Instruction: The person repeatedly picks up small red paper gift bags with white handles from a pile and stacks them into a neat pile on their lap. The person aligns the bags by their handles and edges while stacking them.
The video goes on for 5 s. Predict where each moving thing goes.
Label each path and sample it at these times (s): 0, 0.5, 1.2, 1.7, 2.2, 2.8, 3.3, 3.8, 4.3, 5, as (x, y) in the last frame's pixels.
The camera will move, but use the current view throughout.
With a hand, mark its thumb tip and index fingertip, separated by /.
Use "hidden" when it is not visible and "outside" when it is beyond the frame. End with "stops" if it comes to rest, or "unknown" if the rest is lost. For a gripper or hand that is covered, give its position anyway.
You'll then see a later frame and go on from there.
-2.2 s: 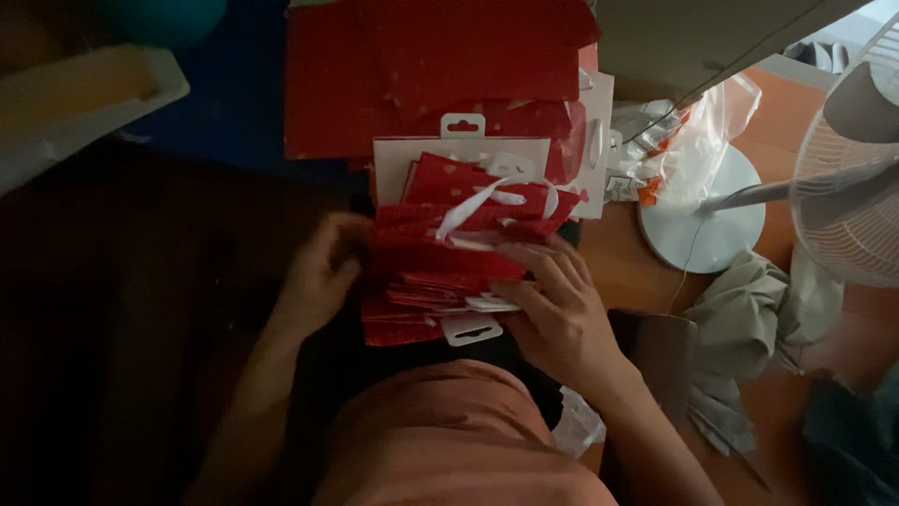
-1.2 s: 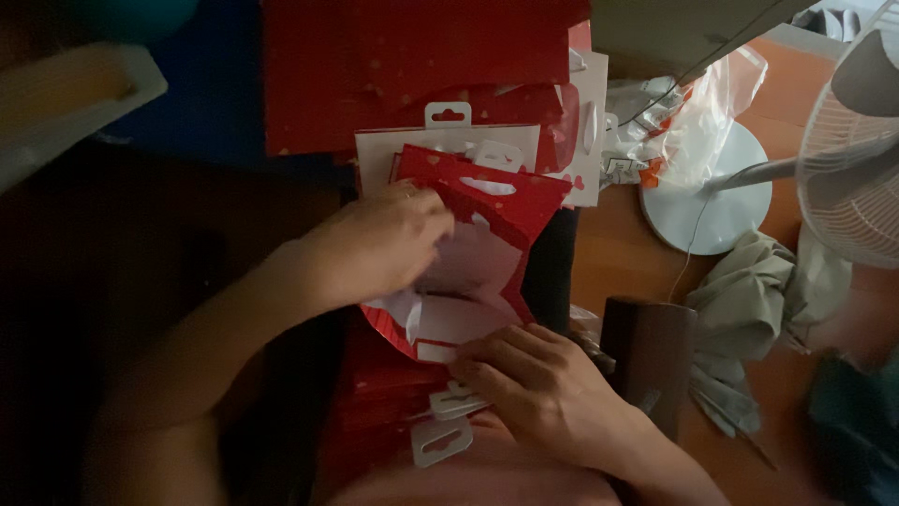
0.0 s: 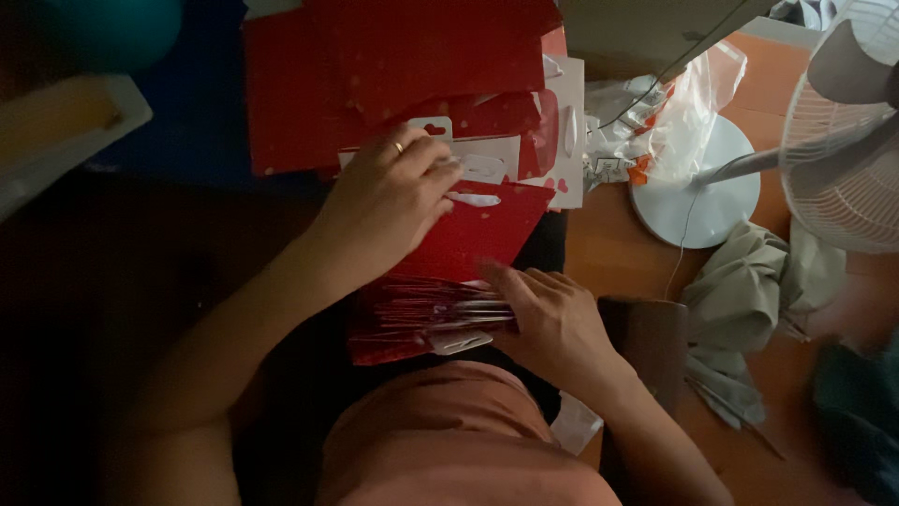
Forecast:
stack of red gift bags: (426, 318) (419, 317) (420, 303) (421, 343) (419, 329) (403, 362) (400, 381) (408, 351) (415, 341) (441, 324)
red gift bag with white handles: (471, 232) (455, 253) (442, 259) hidden hidden hidden hidden hidden hidden hidden
white gift bag with hearts: hidden (464, 213) (464, 213) (451, 240) (458, 251) (465, 263) (458, 275) (451, 275) (416, 299) hidden
white gift bag with hearts: (471, 152) (471, 152) (471, 152) (471, 152) (471, 152) (471, 152) (471, 152) (471, 152) (448, 234) (462, 242)
left hand: (450, 209)/(457, 168) (413, 271)/(416, 265) (419, 250)/(417, 235) (431, 210)/(436, 187) (417, 269)/(416, 260) (433, 227)/(452, 204) (419, 267)/(418, 260) (428, 251)/(429, 243) (440, 211)/(443, 188) (440, 261)/(445, 251)
right hand: (490, 332)/(483, 262) (492, 320)/(486, 285) (479, 317)/(493, 254) (486, 347)/(472, 301) (482, 328)/(479, 284) (482, 339)/(473, 320) (474, 357)/(463, 343) (454, 357)/(464, 279) (477, 347)/(462, 297) (506, 339)/(499, 286)

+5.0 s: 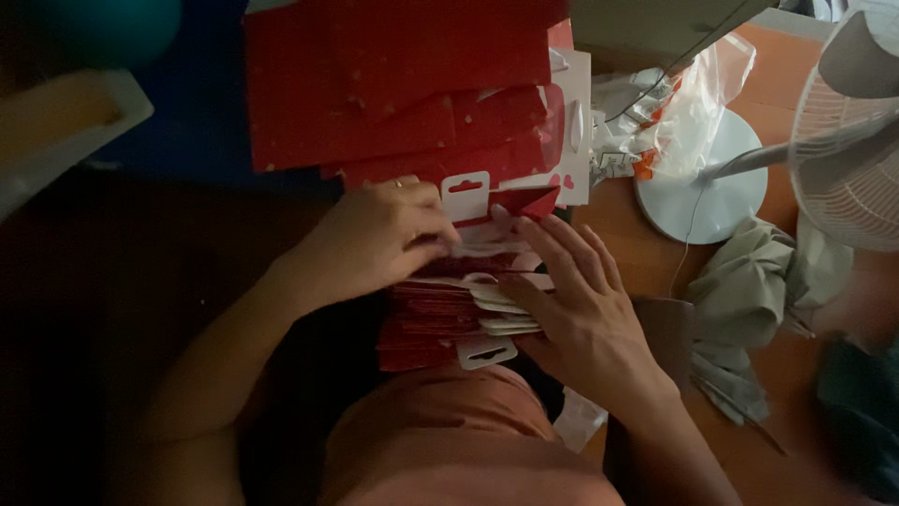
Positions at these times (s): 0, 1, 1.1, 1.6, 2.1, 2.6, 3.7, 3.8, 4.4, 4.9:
stack of red gift bags: (449, 320) (450, 309) (450, 305) (451, 301) (448, 303) (448, 305) (441, 347) (442, 340) (429, 294) (415, 312)
red gift bag with white handles: hidden (437, 32) (437, 32) (431, 9) (453, 92) (453, 123) (471, 247) (472, 248) (440, 226) (437, 220)
red gift bag with red handles: hidden hidden hidden hidden hidden hidden (472, 191) (480, 203) (461, 195) (449, 190)
left hand: (448, 256)/(452, 245) (445, 152)/(445, 126) (445, 106)/(433, 48) (419, 53)/(434, 10) (465, 185)/(455, 126) (433, 88)/outside (433, 241)/(421, 206) (434, 250)/(425, 219) (367, 229)/(383, 202) (374, 220)/(390, 210)
right hand: (516, 334)/(509, 281) (512, 329)/(499, 271) (512, 328)/(499, 267) (515, 328)/(499, 268) (509, 331)/(498, 265) (507, 332)/(497, 271) (503, 348)/(497, 307) (497, 337)/(493, 295) (491, 306)/(480, 255) (477, 319)/(475, 275)

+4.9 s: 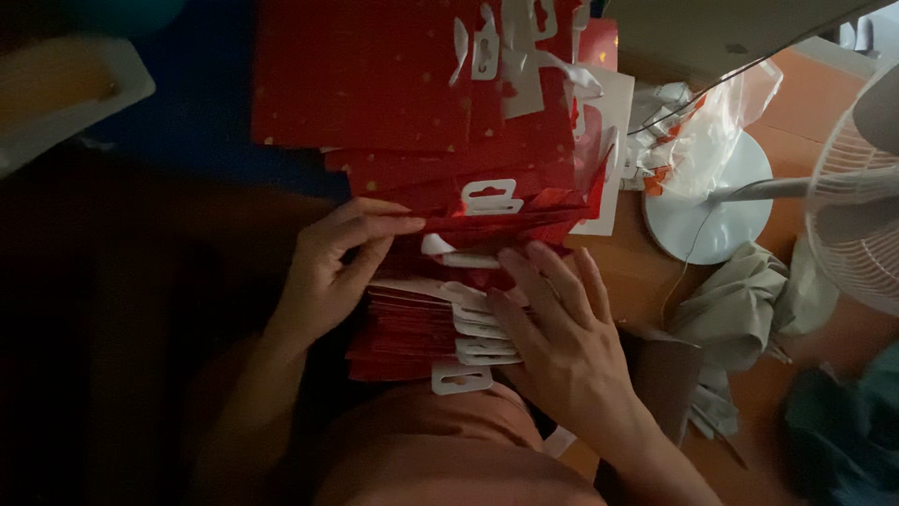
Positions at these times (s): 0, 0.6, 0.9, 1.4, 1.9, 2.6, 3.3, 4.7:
stack of red gift bags: (428, 330) (434, 356) (433, 373) (445, 390) (458, 354) (455, 334) (451, 347) (436, 384)
red gift bag with white handles: (471, 253) (479, 293) (486, 301) (494, 318) (498, 311) hidden hidden hidden
red gift bag with red handles: (485, 219) (485, 231) (485, 231) (485, 231) (485, 231) (486, 229) (491, 284) (492, 288)
left hand: (394, 232)/(412, 224) (446, 280)/(461, 237) (473, 335)/(461, 321) (494, 351)/(455, 303) (458, 367)/(481, 238) (461, 180)/(462, 154) (433, 291)/(431, 286) (551, 216)/(539, 202)
right hand: (491, 342)/(495, 299) (503, 360)/(499, 325) (502, 371)/(498, 328) (525, 394)/(514, 351) (526, 370)/(529, 320) (508, 367)/(516, 294) (508, 362)/(518, 308) (500, 387)/(486, 342)

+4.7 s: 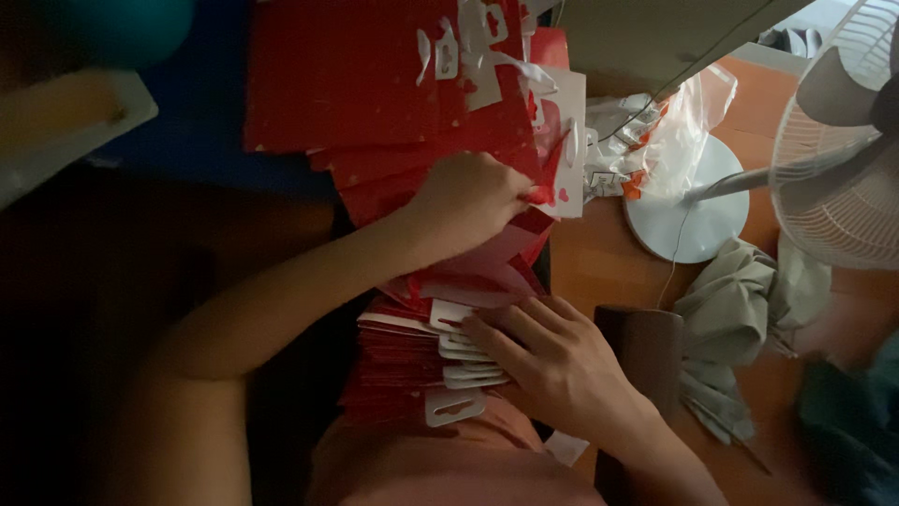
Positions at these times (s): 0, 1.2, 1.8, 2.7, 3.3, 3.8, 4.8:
stack of red gift bags: (426, 365) (428, 359) (462, 279) (464, 252) (474, 262) (479, 238) (478, 242)
left hand: (526, 207)/(514, 196) (463, 226)/(456, 203) (441, 332)/(478, 211) (455, 204)/(449, 142) (495, 224)/(479, 164) (479, 280)/(488, 248) (488, 315)/(487, 299)
right hand: (489, 367)/(470, 320) (488, 374)/(475, 318) (511, 319)/(519, 242) (577, 266)/(579, 188) (667, 253)/(649, 200) (579, 234)/(563, 212) (518, 273)/(514, 238)

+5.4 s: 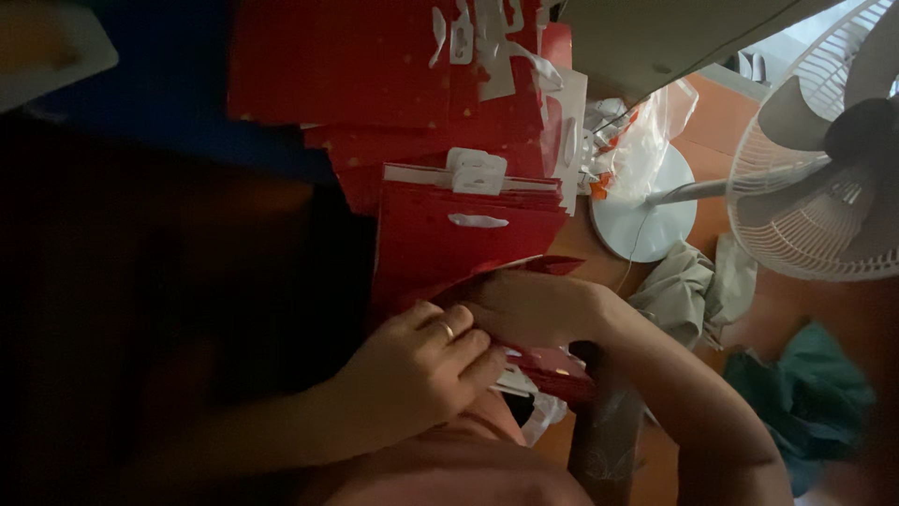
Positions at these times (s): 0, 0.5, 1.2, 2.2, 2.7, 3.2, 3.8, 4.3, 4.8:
stack of red gift bags: (471, 260) (473, 264) (475, 259) (442, 257) (442, 257) (478, 331) stops
red gift bag with white handles: hidden hidden hidden (366, 44) (360, 41) (418, 40) (488, 281) (484, 281) (494, 286)
red gift bag with white handles: hidden hidden hidden hidden hidden hidden (555, 234) (531, 232) (482, 251)
white gift bag with hearts: hidden hidden hidden hidden hidden hidden (533, 204) (507, 216) (507, 216)
left hand: (489, 381)/(494, 354) (463, 345)/(466, 323) (463, 338)/(465, 313) (430, 187)/(422, 124) (403, 83)/(422, 41) (407, 162)/(378, 189) (458, 257)/(466, 219) (447, 261)/(457, 235) (462, 300)/(456, 300)
right hand: (489, 332)/(480, 326) (568, 274)/(535, 261) (557, 264)/(537, 239) (466, 251)/(512, 160) (464, 241)/(511, 158) (535, 281)/(530, 175) (539, 264)/(534, 249) (516, 282)/(543, 245) (522, 303)/(515, 290)

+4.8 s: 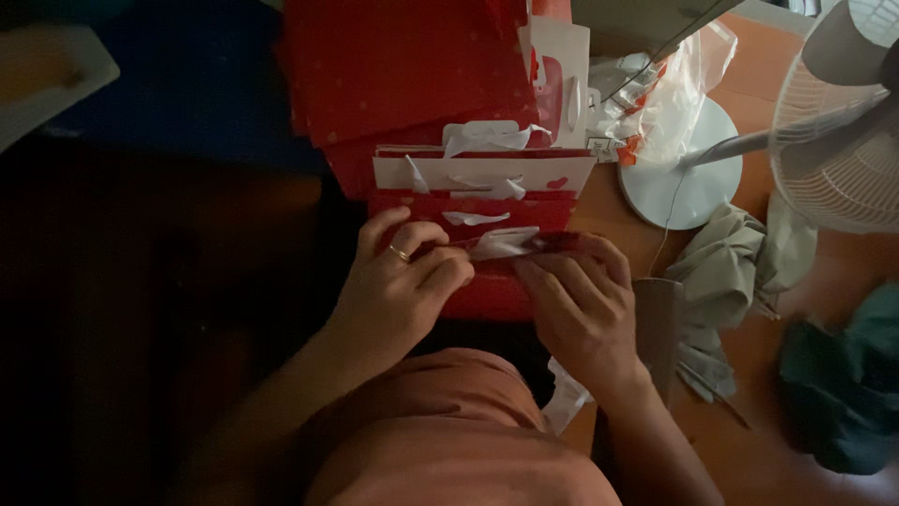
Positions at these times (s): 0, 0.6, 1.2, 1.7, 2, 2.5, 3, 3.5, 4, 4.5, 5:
stack of red gift bags: (485, 302) (485, 302) (485, 302) (446, 304) (402, 338) (406, 351) (413, 326) (404, 323) (400, 319) (400, 315) (408, 318)
red gift bag with white handles: (499, 260) (494, 295) (493, 283) (470, 287) hidden hidden hidden hidden hidden hidden hidden
red gift bag with white handles: (478, 215) (478, 215) (504, 225) (498, 247) (476, 269) (495, 278) (484, 264) (473, 272) (473, 271) (493, 267) (506, 269)
left hand: (468, 276)/(460, 276) (453, 335)/(448, 306) (481, 239)/(461, 196) (465, 235)/(461, 222) (469, 237)/(463, 222) (432, 309)/(449, 300) (424, 279)/(430, 272) (424, 242)/(417, 195) (404, 226)/(402, 214) (478, 250)/(480, 235) (490, 266)/(492, 255)
right hand: (533, 276)/(523, 263) (507, 350)/(524, 306) (507, 297)/(519, 264) (508, 298)/(496, 273) (474, 349)/(461, 329) (496, 354)/(473, 336) (502, 326)/(481, 290) (498, 335)/(475, 303) (498, 330)/(471, 302) (504, 324)/(477, 292) (495, 325)/(477, 298)

